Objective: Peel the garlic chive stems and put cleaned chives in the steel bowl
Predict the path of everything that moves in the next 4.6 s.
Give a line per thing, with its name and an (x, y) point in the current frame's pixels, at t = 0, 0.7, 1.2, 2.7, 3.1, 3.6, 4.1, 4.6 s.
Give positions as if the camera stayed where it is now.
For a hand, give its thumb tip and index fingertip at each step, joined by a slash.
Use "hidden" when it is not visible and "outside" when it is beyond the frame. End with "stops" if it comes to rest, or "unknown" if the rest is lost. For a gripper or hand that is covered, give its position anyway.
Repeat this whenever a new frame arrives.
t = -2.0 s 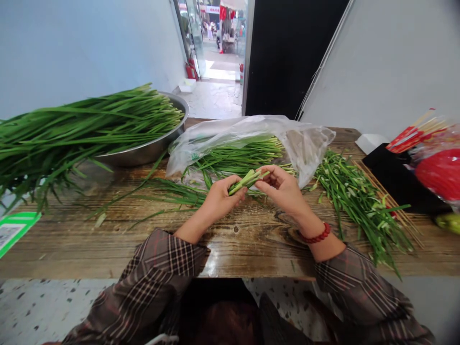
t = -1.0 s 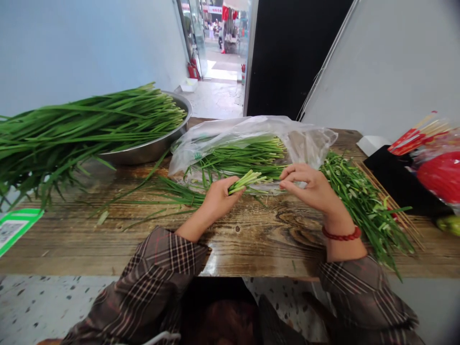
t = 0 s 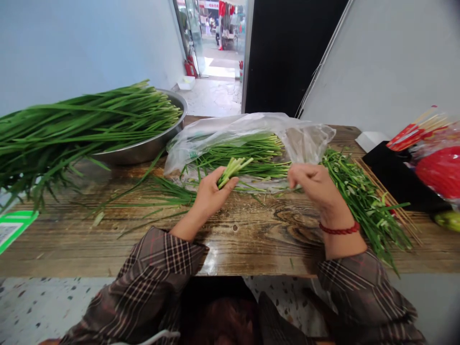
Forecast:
left hand: (236, 179)/(233, 181) (226, 180)/(233, 175) (229, 188)/(235, 184) (218, 181)/(223, 172) (221, 182)/(226, 176) (239, 178)/(243, 178) (231, 179)/(232, 179) (227, 178)/(229, 175)
right hand: (288, 170)/(288, 188) (259, 185)/(257, 187) (295, 156)/(289, 165) (305, 152)/(296, 164) (288, 170)/(286, 170) (273, 169)/(272, 179) (304, 152)/(295, 168) (283, 176)/(283, 178)

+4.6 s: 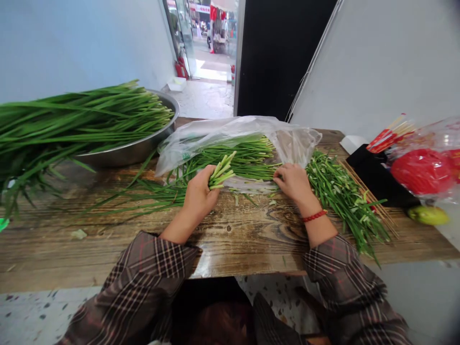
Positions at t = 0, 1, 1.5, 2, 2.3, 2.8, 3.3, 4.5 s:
bunch of garlic chives: (217, 176) (231, 188) (226, 188) (229, 189) (229, 190) (226, 188) (231, 192) (217, 181)
left hand: (220, 179)/(222, 177) (237, 191)/(236, 194) (232, 190)/(229, 195) (231, 193)/(232, 196) (231, 193)/(232, 196) (226, 191)/(233, 188) (232, 194)/(239, 190) (225, 180)/(224, 187)
right hand: (275, 177)/(275, 179) (254, 182)/(252, 178) (276, 178)/(273, 179) (257, 187)/(254, 181) (253, 179)/(251, 184) (265, 189)/(264, 177) (249, 186)/(245, 187) (271, 171)/(267, 173)

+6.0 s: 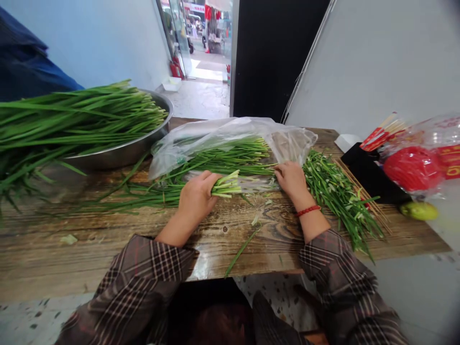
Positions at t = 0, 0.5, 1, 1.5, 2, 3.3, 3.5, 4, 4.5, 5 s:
bunch of garlic chives: (221, 187) (206, 175) (199, 173) (239, 174) (240, 178) (234, 180) (235, 180) (239, 186) (233, 181) (237, 184)
left hand: (214, 190)/(223, 182) (218, 174)/(218, 177) (218, 171)/(223, 172) (250, 174)/(250, 174) (250, 182)/(249, 184) (241, 182)/(240, 185) (241, 183)/(240, 186) (238, 189)/(241, 191) (239, 183)/(236, 188) (237, 188)/(236, 192)
right hand: (277, 171)/(274, 170) (269, 170)/(266, 170) (283, 159)/(281, 162) (268, 166)/(267, 170) (259, 178)/(260, 170) (261, 178)/(261, 172) (260, 175)/(259, 180) (262, 168)/(260, 175) (292, 155)/(285, 170) (256, 175)/(253, 178)

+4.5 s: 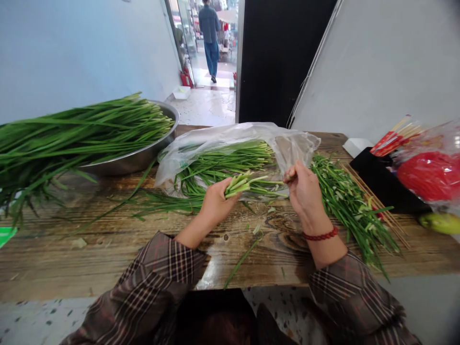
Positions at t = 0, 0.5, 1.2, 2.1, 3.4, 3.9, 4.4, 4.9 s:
bunch of garlic chives: (234, 188) (238, 191) (230, 183) (239, 187) hidden (20, 228) (51, 237) (112, 256)
right hand: (293, 162)/(287, 177) (256, 183)/(254, 185) (240, 194)/(243, 188) (267, 177)/(269, 176) (109, 284)/(125, 183) (191, 209)/(185, 202) (252, 194)/(249, 191) (172, 257)/(180, 251)

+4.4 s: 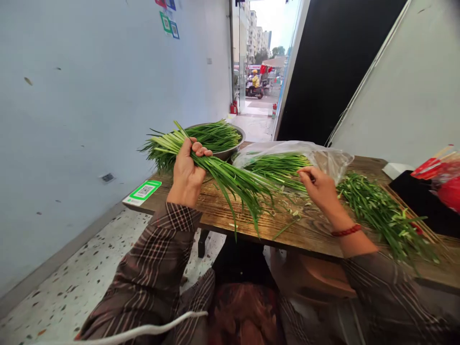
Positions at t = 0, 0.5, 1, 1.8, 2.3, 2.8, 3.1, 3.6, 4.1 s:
bunch of garlic chives: (216, 170) (240, 180) (253, 186) (251, 189) (249, 186) (242, 181) (232, 179) (229, 179) (236, 178)
left hand: (192, 136)/(193, 142) (211, 142)/(215, 145) (234, 148)/(239, 151) (236, 159)/(238, 162) (230, 160)/(229, 161) (219, 160)/(225, 157) (202, 160)/(207, 153) (198, 161)/(203, 156) (209, 160)/(216, 155)
right hand: (301, 174)/(297, 175) (262, 189)/(261, 192) (275, 181)/(271, 175) (301, 186)/(294, 182) (268, 183)/(265, 186) (260, 191)/(256, 194) (314, 192)/(306, 189) (313, 213)/(309, 206) (272, 197)/(264, 195)

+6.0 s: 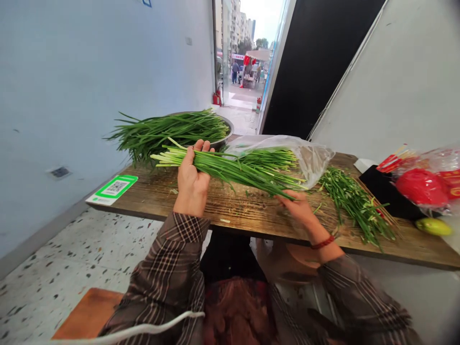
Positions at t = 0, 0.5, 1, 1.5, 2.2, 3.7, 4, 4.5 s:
bunch of garlic chives: (226, 169) (233, 174) (237, 180) (224, 176) (225, 173) (257, 190) (256, 188) (229, 168)
left hand: (189, 148)/(195, 139) (202, 151)/(209, 146) (216, 152)/(221, 155) (192, 150)/(194, 152) (201, 149)/(204, 153) (262, 160)/(260, 154) (257, 148)/(252, 155) (201, 133)/(198, 141)
right hand: (277, 194)/(276, 200) (307, 182)/(304, 184) (257, 171)/(250, 172) (307, 184)/(305, 174) (229, 192)/(236, 158) (253, 176)/(248, 187) (255, 173)/(240, 188) (289, 201)/(287, 207)

